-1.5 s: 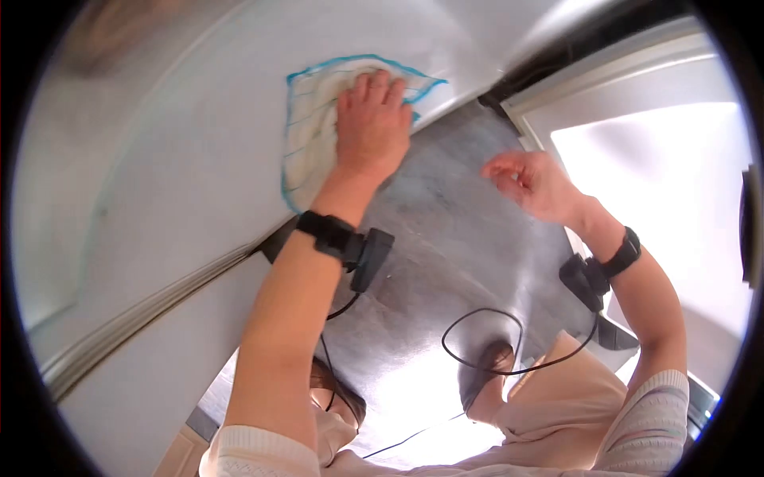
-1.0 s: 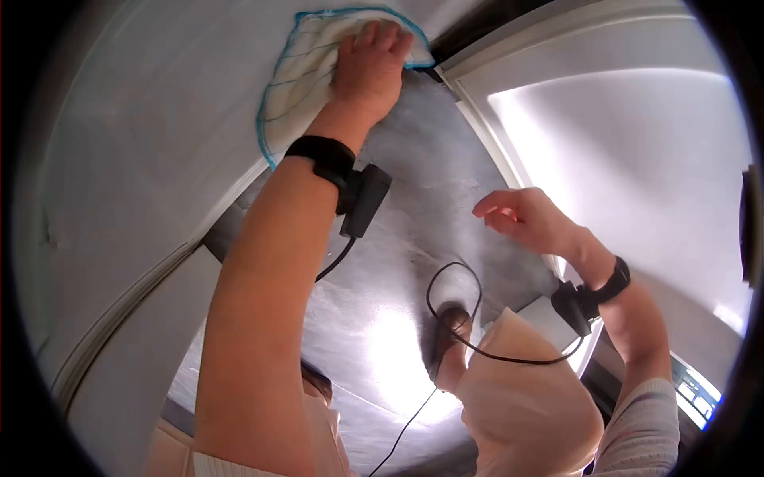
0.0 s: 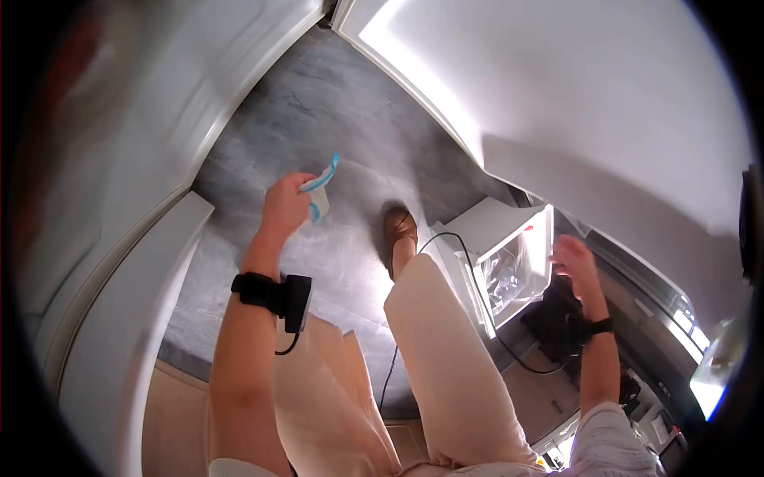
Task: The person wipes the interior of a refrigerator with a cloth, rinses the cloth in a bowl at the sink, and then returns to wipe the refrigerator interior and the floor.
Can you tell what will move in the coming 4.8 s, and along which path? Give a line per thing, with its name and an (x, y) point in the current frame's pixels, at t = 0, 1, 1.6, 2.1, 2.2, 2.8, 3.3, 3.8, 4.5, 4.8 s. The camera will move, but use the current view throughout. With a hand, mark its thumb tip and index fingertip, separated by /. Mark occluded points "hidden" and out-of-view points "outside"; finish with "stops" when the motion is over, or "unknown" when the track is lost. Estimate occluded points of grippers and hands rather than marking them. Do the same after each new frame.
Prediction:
white cloth with blue trim: (318, 191) (414, 137) (446, 193) (441, 207) (438, 204) (426, 321) (359, 394) (345, 470) outside (520, 475)
white refrigerator door: (585, 113) (588, 135) (587, 149) (593, 162) (592, 163) (585, 166) (607, 328) hidden hidden hidden
left hand: (301, 192)/(311, 177) (452, 136)/(436, 112) (444, 184)/(443, 169) (473, 202)/(470, 179) (474, 199)/(470, 178) (424, 321)/(434, 307) (363, 416)/(368, 398) outside/(352, 474) outside outside/(528, 475)
right hand: (563, 247)/(562, 236) (650, 267)/(651, 253) (640, 269)/(642, 258) (627, 302)/(626, 297) (625, 305)/(624, 299) (593, 307)/(590, 307) (572, 395)/(580, 374) outside outside outside

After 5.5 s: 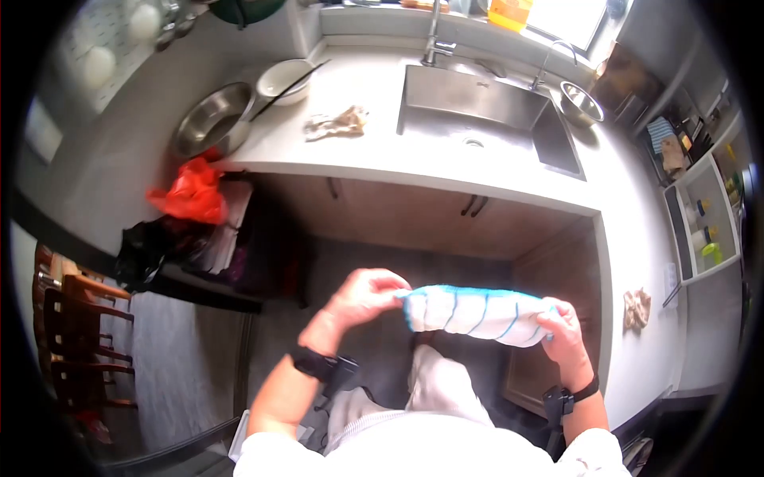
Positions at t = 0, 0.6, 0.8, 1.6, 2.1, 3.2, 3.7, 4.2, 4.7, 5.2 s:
white cloth with blue trim: (477, 314) (582, 136) (575, 116) (545, 55) (475, 77) (448, 111) stops
large steel bowl: (215, 122) (222, 112) (216, 119) (416, 65) (460, 112) (449, 128) stops
left hand: (399, 290)/(403, 284) (214, 138)/(218, 158) (208, 150)/(212, 156) (362, 82)/(365, 82) (433, 124)/(433, 126) (430, 120)/(423, 112) (432, 116)/(442, 121) (437, 109)/(421, 119) (439, 115)/(434, 126) (430, 114)/(433, 128)
right hand: (541, 314)/(537, 312) (618, 116)/(605, 115) (618, 97)/(607, 97) (561, 40)/(553, 41) (496, 70)/(486, 67) (458, 135)/(452, 128) (445, 108)/(438, 107) (456, 134)/(455, 131) (453, 120)/(452, 123) (446, 120)/(447, 121)

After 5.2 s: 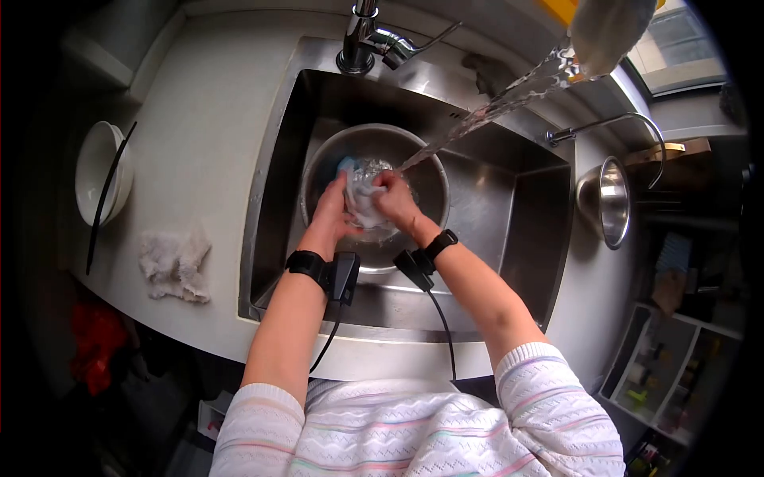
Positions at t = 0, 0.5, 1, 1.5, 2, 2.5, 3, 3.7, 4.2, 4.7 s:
white cloth with blue trim: (363, 197) (374, 202) (353, 196) (363, 183) (359, 214) (361, 189) (364, 195) (369, 202) (354, 193) (357, 202)
left hand: (344, 169)/(351, 180) (359, 176)/(366, 179) (348, 179)/(352, 185) (346, 191)/(335, 187) (348, 182)/(356, 187) (346, 182)/(345, 192) (347, 182)/(349, 183) (353, 182)/(357, 185) (347, 180)/(359, 187) (351, 182)/(339, 186)
right hand: (371, 189)/(373, 184) (382, 169)/(389, 173) (359, 200)/(356, 189) (384, 198)/(384, 175) (362, 179)/(366, 188) (373, 194)/(375, 189) (385, 180)/(396, 172) (376, 174)/(386, 172) (353, 195)/(354, 193) (380, 202)/(387, 187)

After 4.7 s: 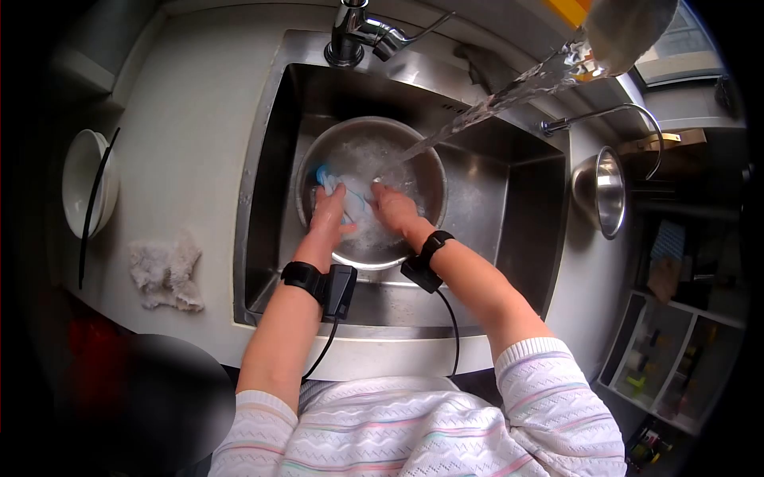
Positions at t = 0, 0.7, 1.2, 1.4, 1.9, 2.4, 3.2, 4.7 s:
white cloth with blue trim: (350, 199) (352, 194) (353, 209) (354, 186) (356, 197) (353, 196) (394, 178) (371, 191)
left hand: (342, 178)/(330, 182) (340, 178)/(334, 179) (338, 177)/(343, 181) (339, 171)/(329, 171) (340, 177)/(339, 172) (341, 171)/(344, 176) (348, 176)/(342, 169) (397, 110)/(415, 88)
right hand: (373, 197)/(379, 182) (381, 180)/(391, 173) (356, 181)/(363, 183) (377, 193)/(382, 185) (371, 184)/(374, 178) (361, 191)/(361, 186) (432, 186)/(426, 175) (391, 195)/(390, 190)

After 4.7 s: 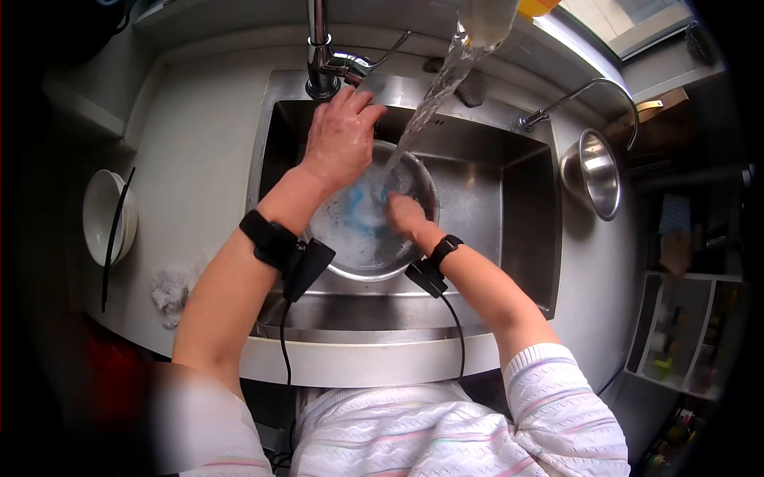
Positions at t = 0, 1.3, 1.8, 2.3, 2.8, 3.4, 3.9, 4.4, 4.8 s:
white cloth with blue trim: (366, 209) (362, 219) (404, 213) (411, 227) (414, 222) (438, 249) (450, 240) (497, 230) (541, 234)
left hand: (368, 129)/(382, 108) (344, 207)/(354, 219) (378, 212)/(395, 209) (412, 221)/(423, 219) (426, 237)/(416, 239) (451, 253)/(451, 257) (457, 265)/(433, 215) (486, 201)/(502, 187) (507, 211)/(514, 175)
right hand: (385, 210)/(384, 206) (377, 220)/(374, 212) (422, 192)/(411, 192) (391, 187)/(397, 193) (411, 190)/(404, 183) (426, 204)/(433, 218) (459, 213)/(445, 217) (532, 264)/(523, 223) (598, 239)/(592, 208)

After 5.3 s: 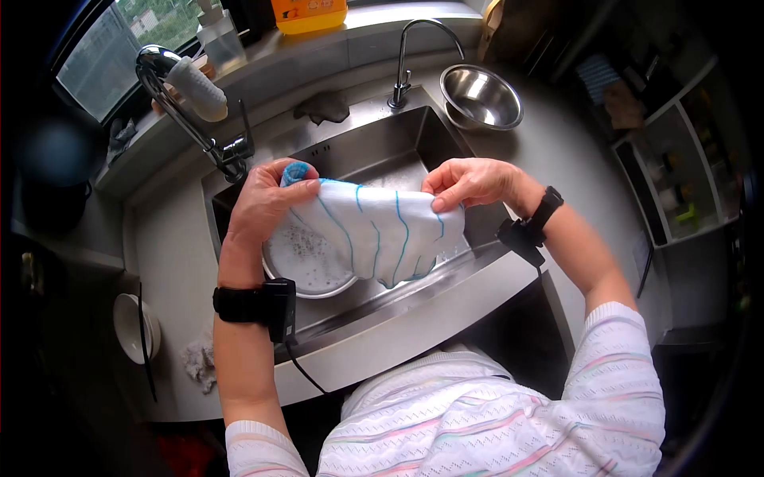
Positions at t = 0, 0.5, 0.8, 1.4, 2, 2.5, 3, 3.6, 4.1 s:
white cloth with blue trim: (376, 227) (362, 169) (360, 178) (375, 163) (369, 136) (292, 110) (263, 20) (262, 2) (293, 84)
left hand: (321, 184)/(318, 172) (304, 168)/(298, 173) (310, 144)/(304, 147) (356, 151)/(351, 138) (335, 152)/(343, 158) (294, 96)/(311, 82) (269, 32)/(265, 19) (265, 7)/outside (259, 87)/(288, 74)
right hand: (434, 206)/(428, 205) (424, 138)/(413, 129) (415, 123)/(412, 123) (383, 129)/(370, 120) (364, 108)/(355, 108) (328, 61)/(301, 58) outside outside outside/(305, 4)

